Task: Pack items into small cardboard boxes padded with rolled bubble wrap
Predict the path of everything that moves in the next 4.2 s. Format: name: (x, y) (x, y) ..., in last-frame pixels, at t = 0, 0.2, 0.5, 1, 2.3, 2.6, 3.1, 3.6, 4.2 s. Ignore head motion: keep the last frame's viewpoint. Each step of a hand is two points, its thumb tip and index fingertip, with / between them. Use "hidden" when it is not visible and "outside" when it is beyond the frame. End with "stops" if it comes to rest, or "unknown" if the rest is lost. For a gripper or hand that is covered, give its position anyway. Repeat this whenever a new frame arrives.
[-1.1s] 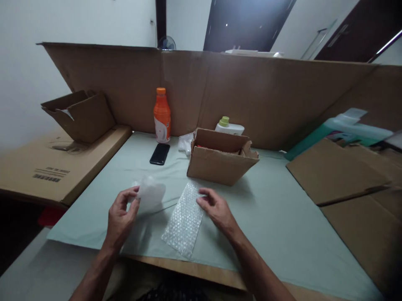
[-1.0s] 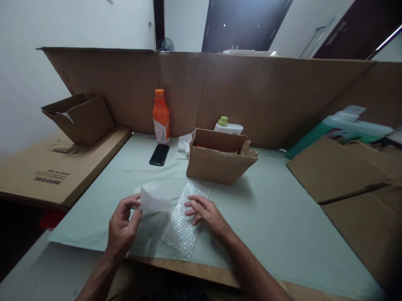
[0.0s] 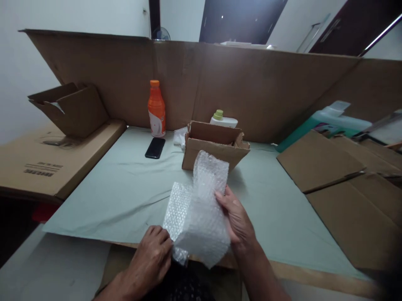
clear bubble wrap strip: (177, 213) (177, 213) (177, 213) (177, 213) (185, 216) (183, 215) (185, 214) (185, 208) (190, 203)
clear bubble wrap strip: (205, 209) (184, 210) (185, 211) (182, 214) (185, 211) (184, 210) (185, 209) (185, 205) (190, 203)
left hand: (164, 251)/(170, 255) (162, 264)/(169, 267) (164, 269)/(170, 272) (161, 273)/(167, 276) (173, 238)/(172, 249) (170, 235)/(171, 226) (176, 243)/(179, 220) (174, 224)/(176, 211) (179, 209)/(178, 197)
right hand: (213, 191)/(209, 181) (195, 187)/(197, 183) (195, 188)/(198, 184) (192, 192)/(200, 177) (197, 237)/(197, 250) (197, 233)/(197, 222) (194, 236)/(186, 233) (191, 232)/(184, 224) (192, 222)/(188, 212)

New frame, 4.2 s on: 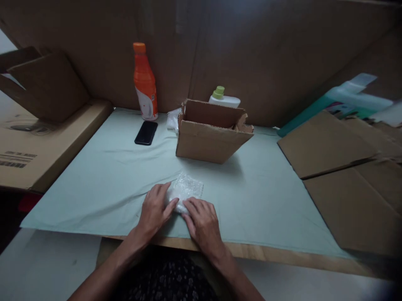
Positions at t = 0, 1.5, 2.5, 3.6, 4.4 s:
small cardboard box with red packet: (212, 133) (217, 131) (218, 127) (217, 149) (201, 167)
clear bubble wrap strip: (184, 192) (291, 102) (206, 165) stops
clear bubble wrap strip: (184, 192) (292, 101) (206, 165) stops
left hand: (173, 199)/(171, 186) (194, 143)/(202, 143) (185, 132)/(176, 104) (179, 168)/(164, 145) (179, 194)/(163, 168)
right hand: (186, 211)/(182, 202) (280, 122)/(280, 116) (257, 111)/(253, 113) (228, 169)/(227, 162) (221, 190)/(225, 179)

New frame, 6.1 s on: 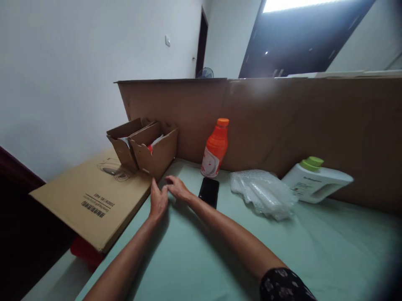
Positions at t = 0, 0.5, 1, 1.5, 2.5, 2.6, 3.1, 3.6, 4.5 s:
small cardboard box with white carton: hidden hidden hidden outside outside outside outside outside (271, 282)
clear bubble wrap strip: hidden hidden hidden hidden hidden hidden (284, 203) outside outside
clear bubble wrap strip: hidden hidden hidden hidden hidden hidden (284, 203) outside outside
left hand: (164, 186)/(155, 177) (215, 283)/(209, 251) outside outside/(251, 300) outside/(275, 285) outside/(258, 290) outside/(230, 276) outside/(237, 281) (231, 297)/(213, 263)
right hand: (167, 186)/(162, 179) outside/(225, 294) outside outside outside outside (291, 205)/(284, 197) outside outside

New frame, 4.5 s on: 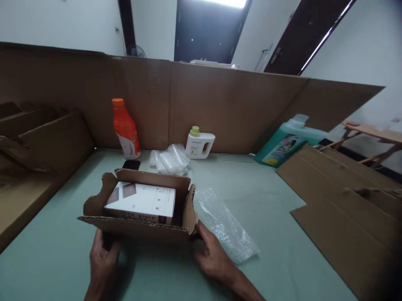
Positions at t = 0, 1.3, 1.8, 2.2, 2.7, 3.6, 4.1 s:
small cardboard box with white carton: (143, 211) (169, 184) stops
clear bubble wrap strip: (226, 226) (231, 256) (179, 283) outside (181, 279) (175, 266) (180, 266)
left hand: (123, 235)/(116, 220) (153, 209)/(132, 189) (154, 262)/(155, 251) outside/(175, 278) (122, 256)/(130, 236) (133, 278)/(143, 252) (127, 256)/(125, 249)
right hand: (195, 245)/(183, 221) (258, 258)/(246, 253) (191, 292)/(181, 259) (186, 279)/(181, 276) (220, 267)/(221, 272) (183, 279)/(176, 259) (232, 225)/(235, 223)

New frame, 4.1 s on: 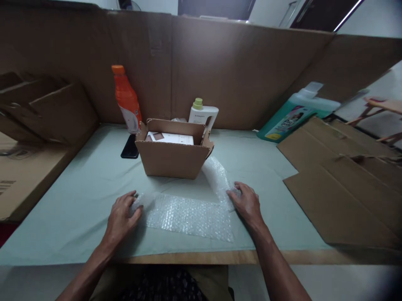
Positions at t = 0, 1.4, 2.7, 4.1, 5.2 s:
clear bubble wrap strip: (183, 215) (169, 215) (175, 215) (180, 218) (180, 206)
clear bubble wrap strip: (220, 181) (163, 212) (176, 213) (180, 216) (179, 206)
left hand: (140, 205)/(138, 202) (130, 204)/(125, 188) (155, 209)/(157, 198) (145, 196)/(138, 184) (140, 191)/(140, 176)
right hand: (229, 186)/(232, 186) (200, 209)/(200, 211) (205, 207)/(202, 205) (214, 213)/(212, 211) (211, 204)/(207, 198)

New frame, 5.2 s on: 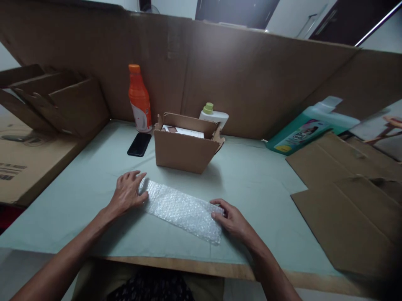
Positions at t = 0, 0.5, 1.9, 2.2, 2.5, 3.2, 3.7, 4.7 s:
clear bubble wrap strip: (181, 211) (185, 242) (166, 216) (165, 215) (168, 215) (170, 219) (172, 228) (192, 216)
clear bubble wrap strip: (181, 211) (185, 242) (166, 216) (165, 215) (168, 215) (170, 219) (172, 228) (192, 216)
left hand: (142, 191)/(143, 175) (153, 183)/(158, 180) (151, 248)/(154, 219) (147, 263)/(155, 242) (153, 244)/(158, 232) (157, 233)/(161, 220) (159, 232)/(166, 217) (170, 206)/(166, 181)
right hand: (213, 212)/(209, 205) (209, 270)/(209, 239) (173, 265)/(162, 254) (174, 262)/(163, 257) (175, 242)/(170, 237) (177, 242)/(175, 228) (182, 234)/(178, 225) (197, 223)/(193, 219)

